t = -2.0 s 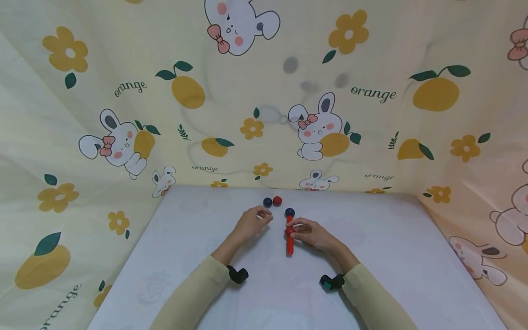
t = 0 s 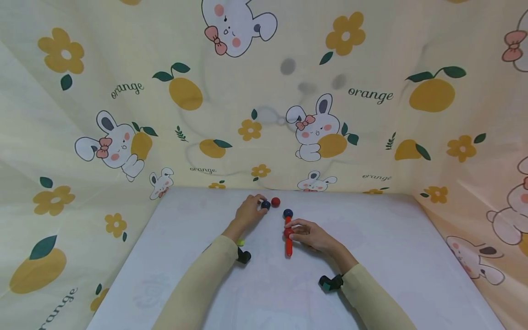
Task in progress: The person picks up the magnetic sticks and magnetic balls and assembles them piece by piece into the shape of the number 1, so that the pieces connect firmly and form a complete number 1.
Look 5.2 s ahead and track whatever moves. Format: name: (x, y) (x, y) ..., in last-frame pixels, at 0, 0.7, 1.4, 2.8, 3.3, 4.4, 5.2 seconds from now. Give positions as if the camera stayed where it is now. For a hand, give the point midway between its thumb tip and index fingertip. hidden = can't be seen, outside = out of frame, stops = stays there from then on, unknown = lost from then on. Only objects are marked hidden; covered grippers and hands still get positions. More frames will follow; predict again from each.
blue magnetic ball: (266, 205) (268, 207) (270, 213) (271, 237) (271, 243) (277, 256) (282, 261)
left hand: (271, 205) (273, 207) (277, 213) (278, 238) (277, 244) (283, 257) (287, 261)

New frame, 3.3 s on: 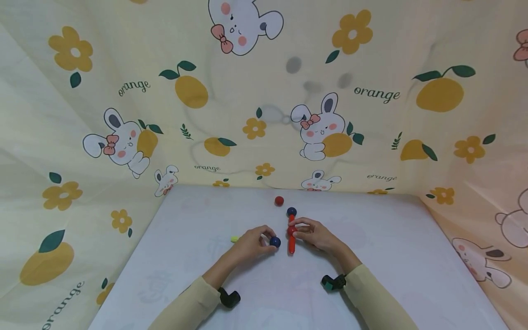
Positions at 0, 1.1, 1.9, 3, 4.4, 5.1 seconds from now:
blue magnetic ball: (275, 242) (280, 254) (285, 259) (290, 258) stops
left hand: (281, 243) (286, 256) (291, 260) stops

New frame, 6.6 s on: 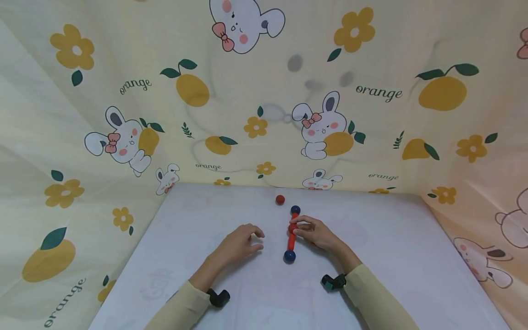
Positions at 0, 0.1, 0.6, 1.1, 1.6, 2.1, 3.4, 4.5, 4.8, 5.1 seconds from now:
yellow-green magnetic stick: (240, 238) (240, 238) (240, 238) (240, 238) (240, 238) (241, 239) (249, 245) (267, 256) (271, 259) (275, 263)
left hand: (268, 242) (266, 242) (255, 238) (248, 239) (248, 240) (248, 240) (257, 246) (273, 258) (278, 261) (281, 264)

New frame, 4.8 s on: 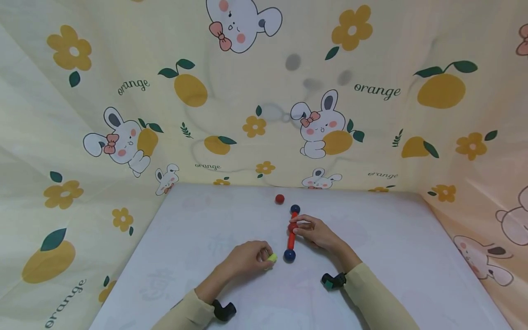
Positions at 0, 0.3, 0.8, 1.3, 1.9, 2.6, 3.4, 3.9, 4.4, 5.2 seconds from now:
yellow-green magnetic stick: (271, 258) (275, 262) (279, 265) (282, 270) stops
left hand: (277, 260) (281, 264) (285, 267) (288, 270) (291, 271) (292, 270) (292, 269) stops

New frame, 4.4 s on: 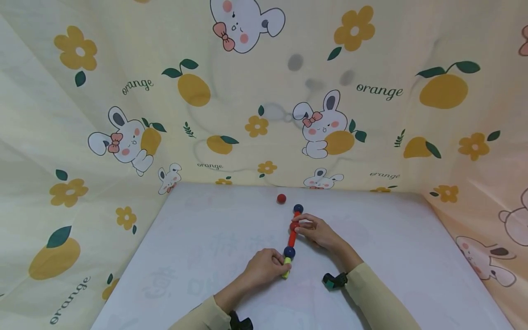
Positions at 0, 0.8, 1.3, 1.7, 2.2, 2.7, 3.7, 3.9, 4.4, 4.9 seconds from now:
left hand: (292, 266) (292, 266) (291, 265) (288, 258) (281, 235) (281, 220) (281, 201) (283, 201) stops

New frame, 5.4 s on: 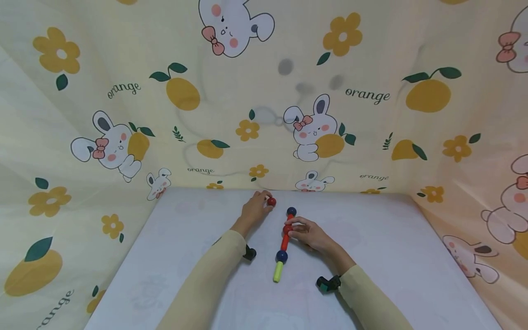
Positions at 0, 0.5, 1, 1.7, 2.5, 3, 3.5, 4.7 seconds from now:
red magnetic ball: (271, 202) (270, 201) (268, 203) (262, 208) (262, 212) (261, 219) (261, 229) (257, 254)
left hand: (277, 202) (275, 202) (274, 203) (269, 207) (267, 212) (267, 220) (267, 229) (264, 255)

